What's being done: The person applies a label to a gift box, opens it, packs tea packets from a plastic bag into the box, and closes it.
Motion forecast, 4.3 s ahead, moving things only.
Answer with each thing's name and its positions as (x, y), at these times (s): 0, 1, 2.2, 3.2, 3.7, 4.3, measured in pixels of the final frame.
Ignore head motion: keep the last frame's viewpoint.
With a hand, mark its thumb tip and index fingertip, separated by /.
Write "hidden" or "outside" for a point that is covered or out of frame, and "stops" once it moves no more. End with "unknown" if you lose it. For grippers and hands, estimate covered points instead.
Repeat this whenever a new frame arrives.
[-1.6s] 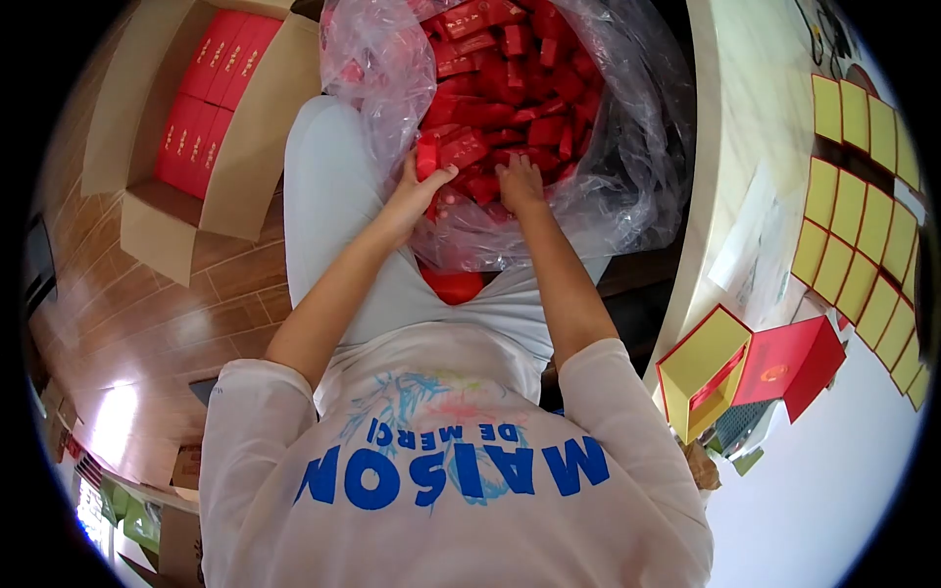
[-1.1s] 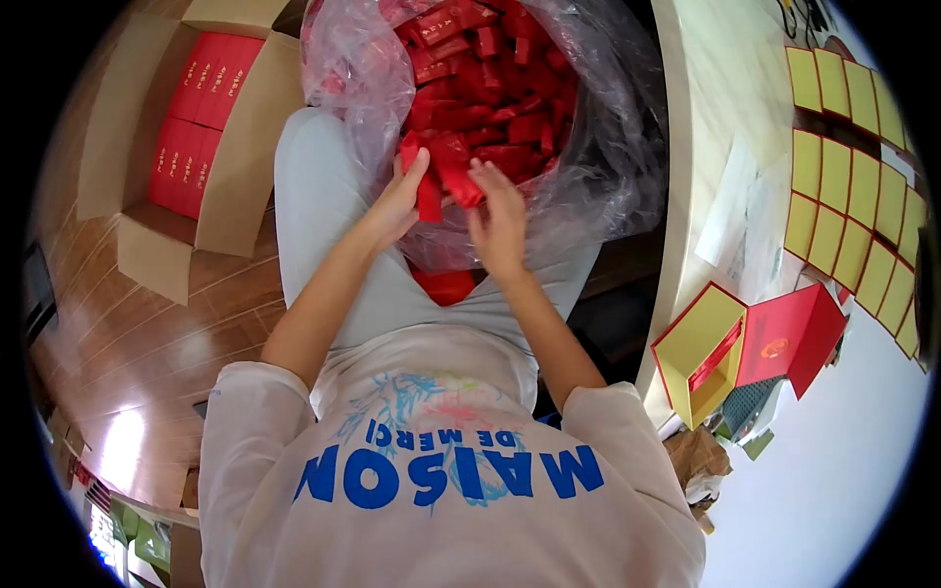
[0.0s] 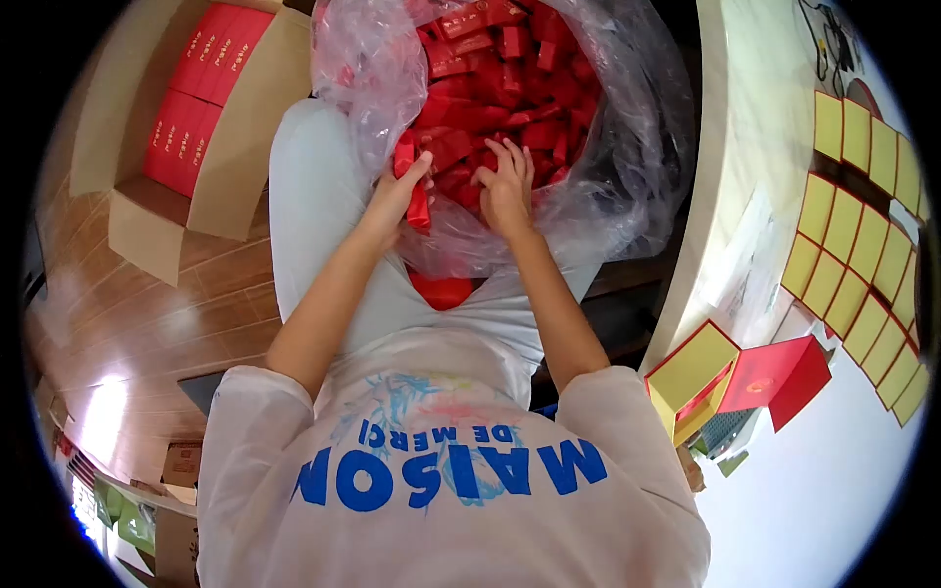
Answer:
bunch of red tea packets: (413, 184) (431, 189) (473, 224) (686, 401) (698, 392) (716, 414)
left hand: (429, 154)/(422, 153) (453, 162)/(439, 161) (491, 214)/(506, 208) (717, 472)/(757, 395) (722, 477)/(766, 402) (733, 453)/(766, 415)
right hand: (485, 185)/(477, 180) (584, 150)/(587, 154) (593, 211)/(582, 202) (648, 497)/(682, 508) (664, 514)/(681, 520) (742, 450)/(754, 424)

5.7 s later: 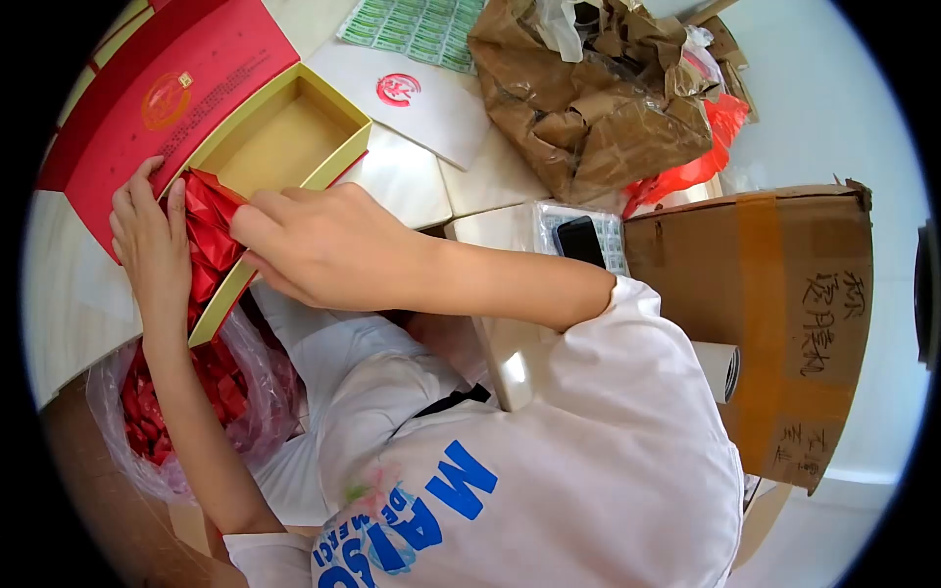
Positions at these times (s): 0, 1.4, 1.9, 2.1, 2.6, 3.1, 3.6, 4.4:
red and gold gift box: (235, 147) (235, 147) (235, 147) (235, 147) (235, 147) (235, 147) (207, 176) (182, 164)
left hand: (172, 181)/(153, 157) (175, 180)/(156, 158) (175, 179)/(155, 158) (174, 180)/(157, 157) (174, 179)/(152, 161) (174, 180)/(156, 159) (151, 300)/(115, 274) (193, 413)/(185, 404)
right hand: (263, 262)/(261, 236) (222, 520)/(209, 499) (365, 477)/(361, 447) (381, 526)/(381, 497) (360, 564)/(354, 547) outside/(312, 581) (182, 158)/(210, 141) (124, 394)/(114, 389)

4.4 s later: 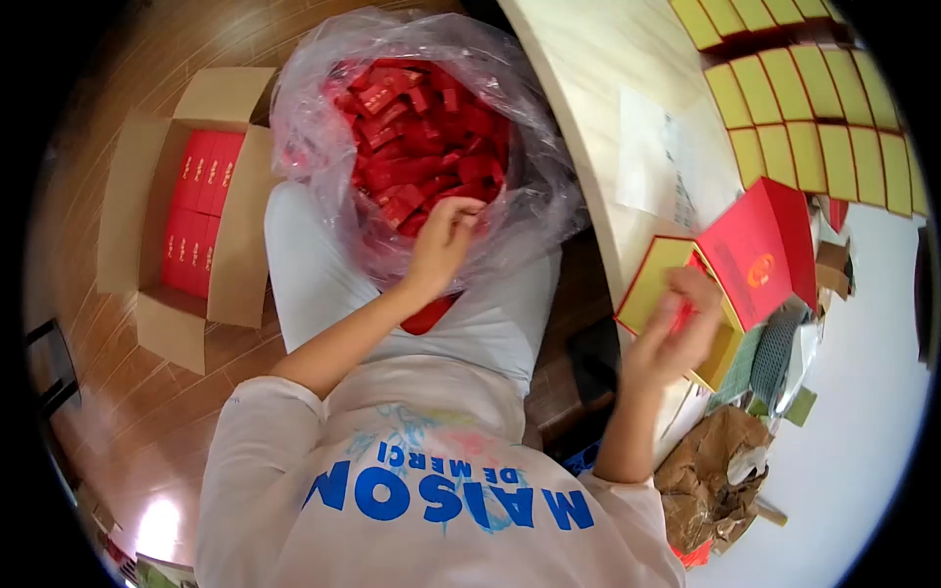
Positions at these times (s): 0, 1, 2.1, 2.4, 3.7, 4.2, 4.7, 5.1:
bunch of red tea packets: hidden hidden (399, 234) (424, 230) (400, 229) (402, 219) (400, 230) (396, 223)
left hand: (470, 222)/(477, 208) (389, 216)/(400, 213) (383, 194)/(418, 215) (384, 196)/(428, 219) (405, 200)/(382, 201) (399, 194)/(380, 196) (403, 209)/(370, 204) (396, 194)/(383, 195)
right hand: (653, 279)/(662, 266) (433, 187)/(430, 159) (453, 195)/(450, 199) (446, 201)/(436, 203) (445, 162)/(454, 143) (448, 200)/(444, 193) (448, 197)/(447, 180) (460, 190)/(460, 175)

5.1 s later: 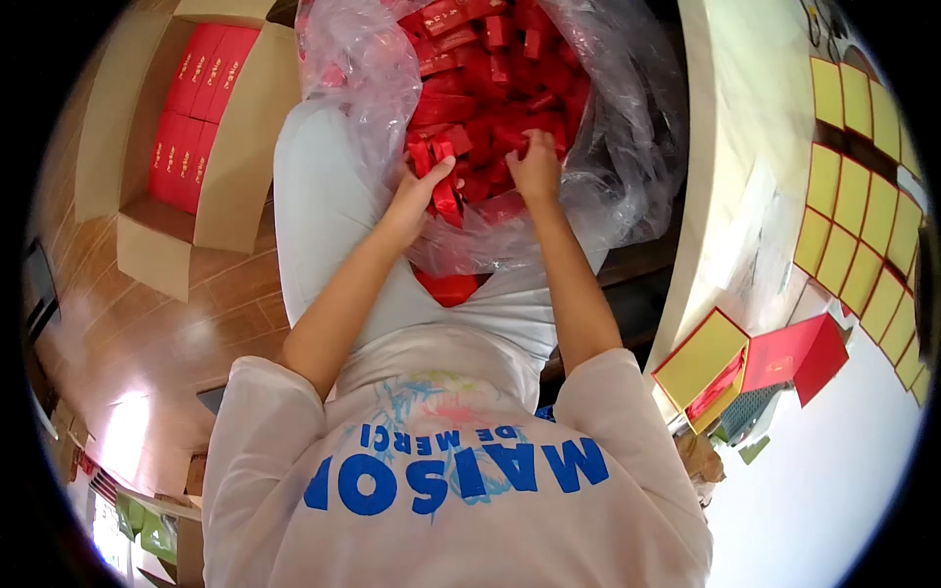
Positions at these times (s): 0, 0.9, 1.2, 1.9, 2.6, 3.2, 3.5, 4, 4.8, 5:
bunch of red tea packets: (437, 179) (694, 462) (726, 482) (712, 418) (712, 411) (726, 392) stops
left hand: (452, 157)/(430, 145) (689, 471)/(757, 399) (725, 495)/(772, 459) (742, 420)/(744, 392) (747, 411)/(762, 395) (713, 416)/(743, 346) (706, 526)/(750, 503) (591, 551)/(641, 539) (557, 459)/(593, 416) (568, 459)/(597, 420)
right hand: (519, 155)/(523, 137) (704, 480)/(750, 439) (741, 493)/(762, 466) (745, 419)/(740, 395) (728, 411)/(741, 406) (735, 377)/(730, 372) (760, 410)/(777, 397) (508, 65)/(525, 45) (528, 49)/(534, 16) (523, 61)/(518, 35)

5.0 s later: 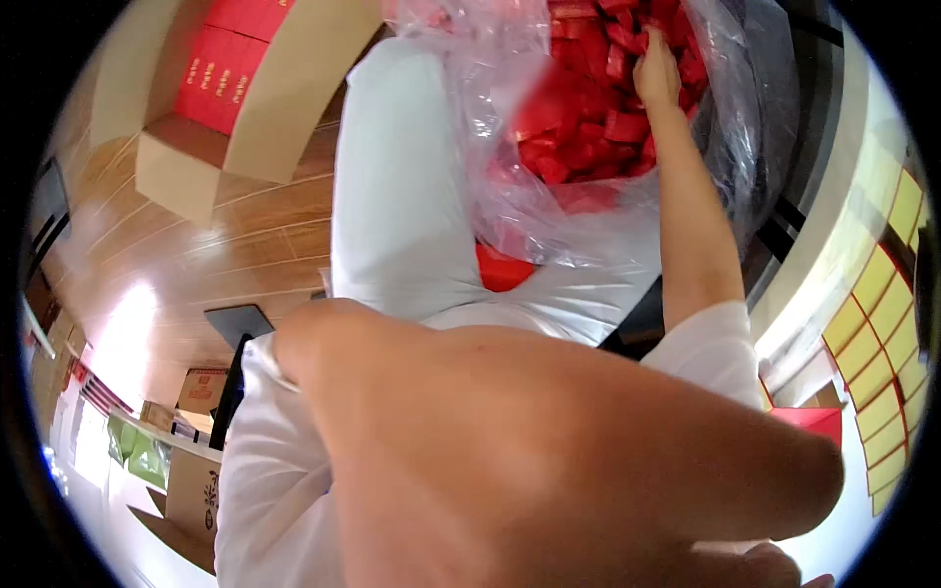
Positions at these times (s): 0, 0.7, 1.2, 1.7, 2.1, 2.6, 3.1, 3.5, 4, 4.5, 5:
bunch of red tea packets: hidden (609, 175) (560, 232) (629, 240) (584, 222) (554, 212) (522, 261) (496, 286) (494, 276) (486, 241) (520, 217)
left hand: (657, 540)/(694, 526) (600, 221)/(577, 140) (600, 211)/(602, 179) (551, 190)/(563, 150) (585, 285)/(576, 206) (570, 257)/(551, 193) (550, 294)/(530, 209) (524, 329)/(492, 228) (530, 314)/(512, 225) (520, 265)/(510, 223) (551, 275)/(526, 196)
right hand: (639, 54)/(641, 25) (620, 214)/(643, 196) (571, 314)/(606, 301) (643, 300)/(654, 265) (630, 290)/(627, 257) (603, 270)/(599, 262) (568, 302)/(603, 258) (555, 277)/(559, 241) (575, 161)/(614, 132) (623, 189)/(638, 189) (585, 279)/(577, 281)

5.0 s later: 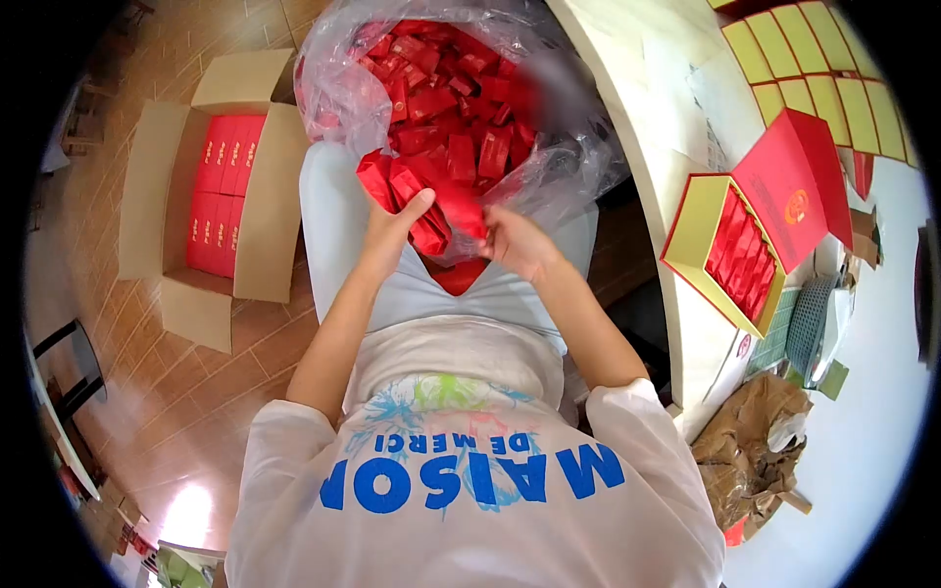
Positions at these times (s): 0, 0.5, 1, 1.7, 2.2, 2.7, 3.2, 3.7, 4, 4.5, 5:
red and gold gift box: (750, 232) (750, 232) (750, 232) (750, 232) (750, 232) (742, 239) (736, 231) (754, 226) (753, 214) (735, 204) (735, 204)
bunch of red tea packets: (419, 198) (627, 245) (812, 330) (767, 312) (750, 299) (757, 278) (757, 278) (757, 278) (757, 278) (757, 278) hidden
left hand: (424, 191)/(397, 166) (671, 295)/(678, 153) (821, 350)/(848, 304) (803, 298)/(789, 277) (787, 293)/(788, 279) (772, 205)/(775, 171) (727, 206)/(721, 157) (737, 209)/(716, 159) (716, 201)/(703, 149) (409, 185)/(414, 173) (417, 174)/(425, 166)
right hand: (482, 209)/(475, 213) (695, 285)/(702, 217) (831, 350)/(838, 326) (809, 314)/(799, 299) (779, 308)/(779, 308) (774, 287)/(764, 300) (768, 260)/(766, 266) (773, 235)/(769, 230) (771, 234)/(771, 230) (473, 145)/(479, 122) (402, 104)/(436, 110)

